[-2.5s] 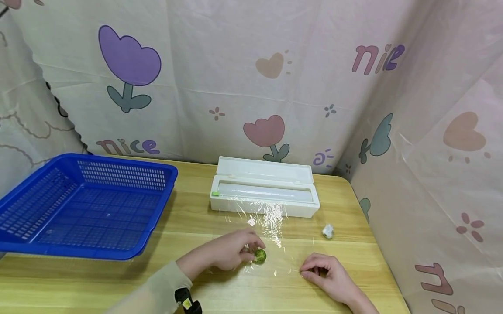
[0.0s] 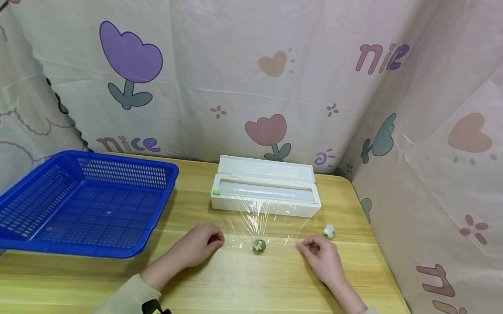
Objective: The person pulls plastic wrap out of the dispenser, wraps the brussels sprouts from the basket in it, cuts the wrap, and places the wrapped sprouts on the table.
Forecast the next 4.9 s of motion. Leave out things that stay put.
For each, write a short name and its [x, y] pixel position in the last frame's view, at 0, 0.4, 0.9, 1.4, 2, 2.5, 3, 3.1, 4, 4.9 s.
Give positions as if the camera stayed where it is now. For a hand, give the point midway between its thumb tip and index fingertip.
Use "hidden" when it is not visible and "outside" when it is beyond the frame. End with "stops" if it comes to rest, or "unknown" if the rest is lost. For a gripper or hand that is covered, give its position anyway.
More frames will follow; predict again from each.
green brussels sprout: [259, 246] [259, 245] [259, 244] [258, 244] [259, 239] [260, 236] [258, 229] [258, 228] [258, 223] [257, 223]
clear plastic wrap sheet: [263, 230] [262, 231] [262, 229] [260, 225] [261, 223] stops
left hand: [217, 246] [215, 245] [236, 240] [252, 251] [253, 244] [251, 237] [253, 234] [253, 232] [253, 225] [252, 222]
right hand: [296, 248] [297, 248] [278, 247] [255, 250] [255, 243] [253, 240] [253, 232] [253, 231] [253, 224] [254, 226]

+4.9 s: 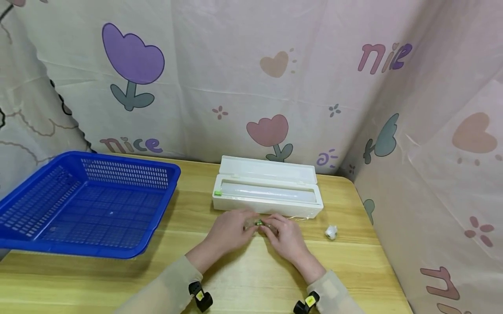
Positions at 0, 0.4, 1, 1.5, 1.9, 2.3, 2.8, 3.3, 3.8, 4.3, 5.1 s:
green slide cutter tab: [218, 193] [218, 193] [218, 193] [218, 193] [218, 193] [218, 193] [218, 195] [220, 195] [227, 196] [238, 196] [271, 200]
left hand: [254, 222] [236, 196] [218, 188] [219, 189] [218, 189] [218, 190] [215, 191] [215, 191] [218, 190] stops
right hand: [256, 226] [256, 227] [256, 228] [254, 225] [234, 212] [211, 211] [206, 214] [206, 212] [213, 211] [224, 210] [260, 212]

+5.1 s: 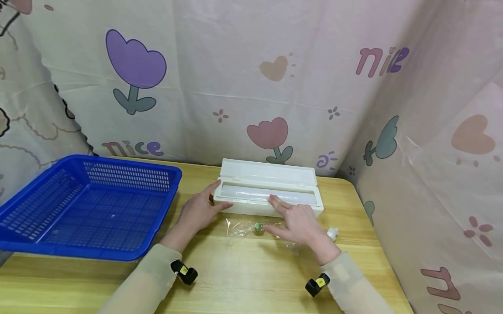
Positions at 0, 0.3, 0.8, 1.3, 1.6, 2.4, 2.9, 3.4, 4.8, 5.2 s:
green slide cutter tab: [272, 201] [283, 202] [298, 204] [303, 204] [309, 204] [319, 205] [319, 204] hidden [318, 204] [318, 204]
left hand: [220, 191] [220, 191] [220, 191] [220, 191] [220, 191] [220, 190] [220, 192] [224, 199] [214, 242] [217, 243]
right hand: [260, 214] [272, 214] [289, 215] [295, 214] [302, 215] [314, 215] [312, 208] [304, 208] [299, 251] [298, 253]

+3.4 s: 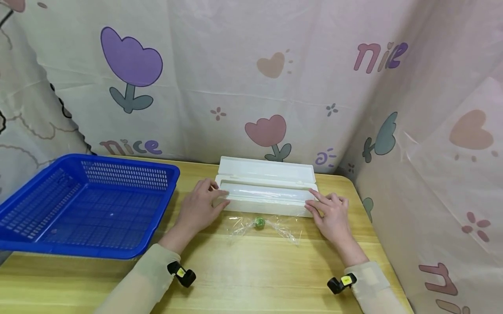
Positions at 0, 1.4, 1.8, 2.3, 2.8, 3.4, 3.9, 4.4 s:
left hand: [223, 197] [212, 240] [215, 241] [224, 236] [250, 229] stops
right hand: [302, 205] [298, 248] [296, 251] [292, 237] [261, 223] [252, 229] stops

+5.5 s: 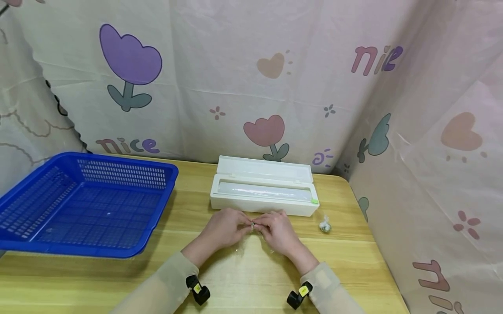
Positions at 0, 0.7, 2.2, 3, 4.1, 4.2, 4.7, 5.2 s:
green brussels sprout: [252, 227] [249, 228] [255, 241] stops
clear plastic wrap sheet: [252, 229] [250, 229] [253, 231] [251, 230] [255, 236] [254, 236] [251, 240] [253, 241]
left hand: [248, 230] [246, 232] [249, 243] [247, 233] [252, 237] [252, 237] [249, 238] [250, 241]
right hand: [247, 227] [245, 229] [250, 244] [250, 235] [251, 237] [251, 238] [246, 246] [250, 245]

